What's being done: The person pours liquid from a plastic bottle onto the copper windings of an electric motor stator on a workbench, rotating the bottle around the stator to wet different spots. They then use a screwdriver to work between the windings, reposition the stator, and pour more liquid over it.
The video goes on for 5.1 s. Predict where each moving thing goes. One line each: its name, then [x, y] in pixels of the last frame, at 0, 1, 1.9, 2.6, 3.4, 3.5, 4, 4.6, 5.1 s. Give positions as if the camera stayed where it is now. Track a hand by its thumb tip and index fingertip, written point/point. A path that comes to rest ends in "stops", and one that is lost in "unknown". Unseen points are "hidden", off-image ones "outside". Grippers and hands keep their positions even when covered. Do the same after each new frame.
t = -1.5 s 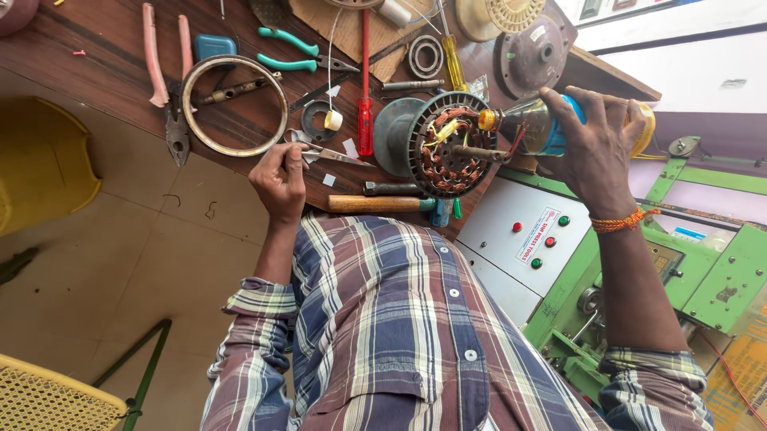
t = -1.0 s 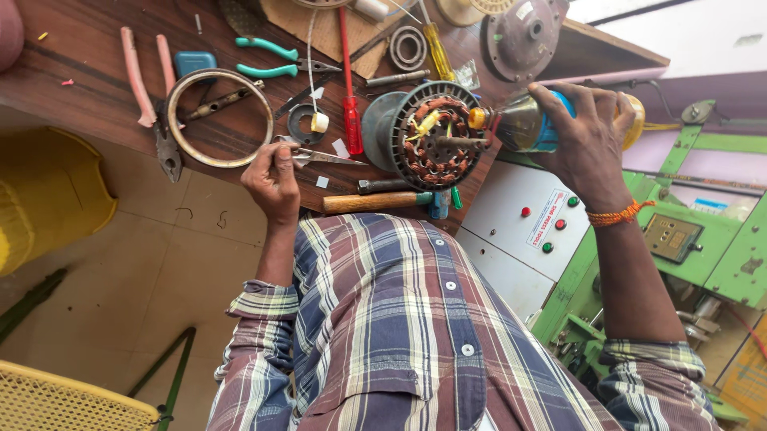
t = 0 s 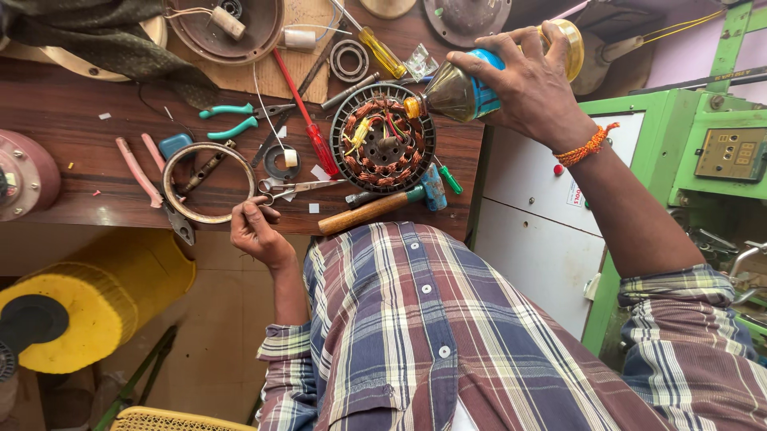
plastic bottle with blue label and orange cap: [489, 81] [446, 39] [458, 53] [470, 73] [485, 77] [484, 75] [477, 61] [482, 74] [491, 89]
left hand: [247, 203]/[265, 202] [235, 230]/[264, 214] [213, 246]/[212, 216] [219, 240]/[215, 211] [210, 240]/[205, 210] stops
right hand: [477, 117]/[453, 59] [463, 61]/[408, 26] [478, 75]/[418, 38] [494, 93]/[430, 52] [508, 104]/[435, 67] [508, 99]/[434, 63] [504, 86]/[430, 46] [507, 100]/[436, 56] [500, 126]/[449, 71]

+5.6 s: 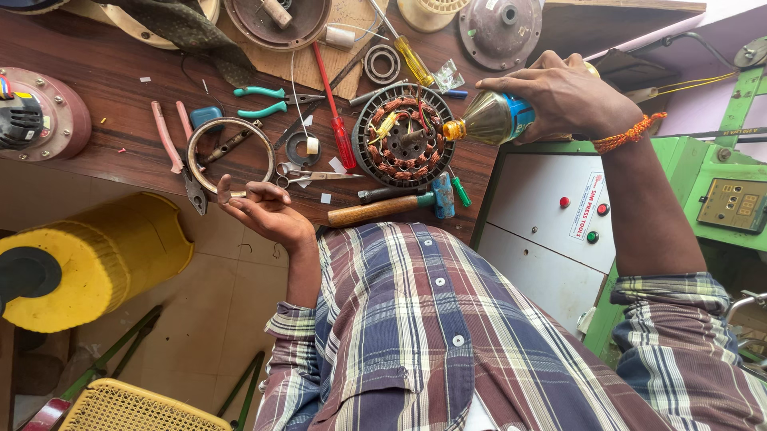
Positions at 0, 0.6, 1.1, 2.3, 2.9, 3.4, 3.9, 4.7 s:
plastic bottle with blue label and orange cap: [515, 110] [517, 126] [515, 134] [515, 125] [503, 149] [508, 141] [500, 158] [507, 154]
left hand: [227, 202]/[227, 175] [229, 204]/[228, 175] [228, 199]/[227, 171] [226, 195]/[226, 167] [224, 196]/[223, 167] [215, 199]/[218, 169] [202, 198]/[207, 168] [193, 190]/[197, 159]
right hand: [518, 149]/[481, 87] [523, 158]/[482, 96] [521, 171]/[485, 101] [526, 161]/[485, 92] [514, 189]/[474, 117] [519, 182]/[486, 106] [515, 200]/[477, 124] [513, 199]/[486, 121]

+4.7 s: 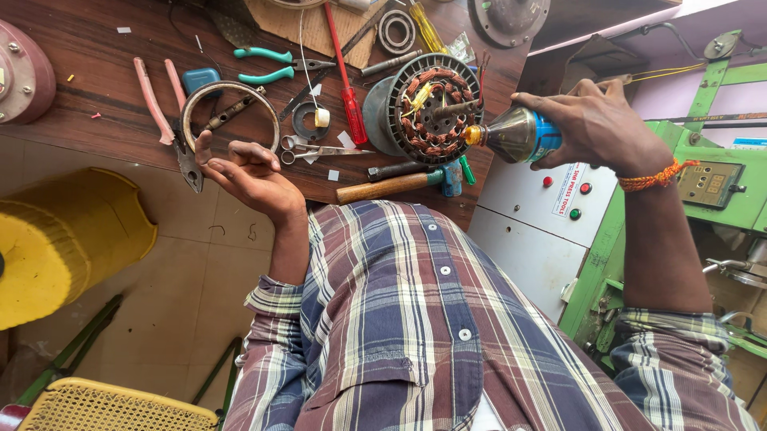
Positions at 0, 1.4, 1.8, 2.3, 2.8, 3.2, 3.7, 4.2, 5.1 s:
plastic bottle with blue label and orange cap: [539, 132] [528, 113] [525, 71] stops
green-handled screwdriver: [465, 166] [465, 166] [465, 166] [486, 151] [536, 122] [517, 124] [519, 118] [509, 143] [490, 141]
left hand: [207, 163]/[205, 128] [293, 144]/[290, 112] [350, 141]/[343, 111] [393, 149]/[373, 108] [427, 168]/[400, 124] [421, 158]/[393, 114] [413, 151]/[387, 108] [420, 134]/[391, 101] [327, 150]/[306, 103]
right hand: [537, 177]/[516, 97] [494, 128]/[552, 101] [494, 134]/[518, 113] [500, 162]/[497, 158] [566, 124]/[549, 117] [530, 125]/[519, 112] [504, 119]/[512, 111] [490, 142]/[516, 138] [477, 135]/[491, 137]

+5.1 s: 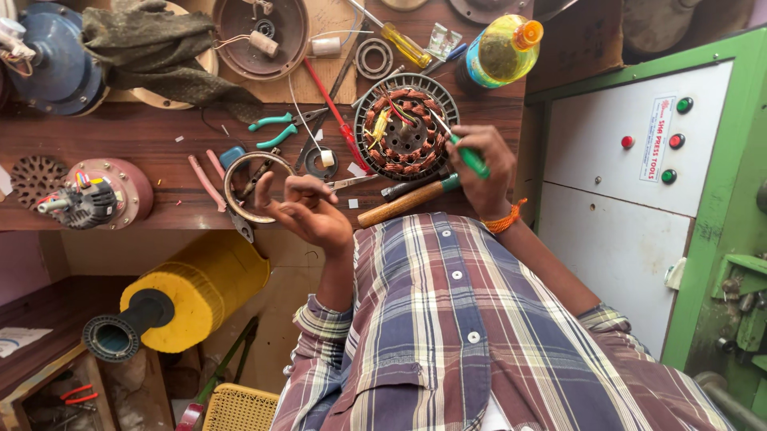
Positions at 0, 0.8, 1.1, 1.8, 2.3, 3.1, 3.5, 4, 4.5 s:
green-handled screwdriver: [460, 147] [451, 146] [452, 138] [460, 124] [453, 109] [469, 110] [472, 119] [492, 126] [500, 128]
left hand: [281, 209]/[268, 171] [378, 143]/[365, 117] [368, 142]/[352, 122] [353, 144]/[343, 125] [352, 144]/[347, 126] [353, 140]/[350, 121] [356, 138]/[349, 112] [357, 126]/[357, 97] [354, 132]/[362, 118]
right hand: [448, 143]/[460, 143] [437, 146]/[444, 143] [441, 139]/[444, 133] [445, 129]/[451, 117] [439, 119]/[443, 103] [461, 116]/[461, 106] [463, 127]/[464, 117] [485, 131]/[486, 121] [490, 129]/[493, 119]

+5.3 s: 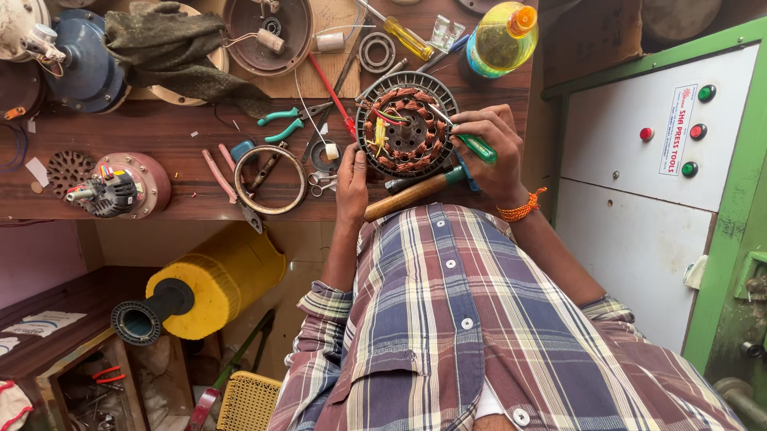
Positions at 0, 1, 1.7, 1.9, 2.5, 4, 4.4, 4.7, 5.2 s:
green-handled screwdriver: [465, 136] [463, 131] [488, 78] [507, 114] [532, 128] [532, 125] [528, 126] [536, 128] [518, 97]
left hand: [359, 153]/[370, 143] [360, 152]/[330, 116] [354, 150]/[320, 124] [315, 134]/[312, 114] [414, 91]/[422, 34] [426, 89]/[440, 25] [430, 58]/[449, 20] [380, 12]/[406, 22] [322, 96]/[353, 96]
right hand: [452, 137]/[456, 129] [451, 132]/[456, 121] [484, 77]/[485, 69] [505, 111]/[508, 104] [532, 123]/[534, 121] [531, 121]/[532, 118] [528, 122]/[529, 119] [537, 122]/[538, 120] [525, 91]/[518, 87]

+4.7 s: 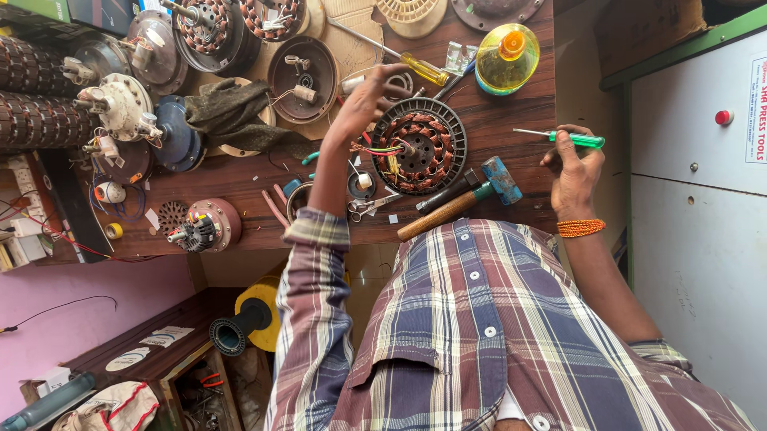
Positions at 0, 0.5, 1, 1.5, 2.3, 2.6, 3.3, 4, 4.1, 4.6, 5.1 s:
green-handled screwdriver: [560, 138] [527, 113] [524, 137] [502, 115] [530, 143] [503, 131] [459, 128] [449, 129] [446, 124] [440, 91] [452, 123]
left hand: [380, 62]/[410, 61] [346, 137]/[376, 131] [378, 147]/[392, 137] [340, 147]/[377, 136] [391, 127]/[403, 108] [387, 131]/[401, 98] [368, 166]/[378, 148] [372, 170]/[377, 152] [372, 169]/[378, 151] [374, 172]/[375, 152] [366, 157]/[365, 131]
right hand: [559, 132]/[562, 128] [531, 107]/[527, 103] [532, 128]/[524, 127] [501, 113]/[501, 106] [532, 141]/[541, 126] [497, 128]/[498, 120] [457, 135]/[475, 100] [449, 135]/[458, 119] [445, 129]/[454, 112] [436, 100]/[449, 77] [449, 131]/[463, 114]

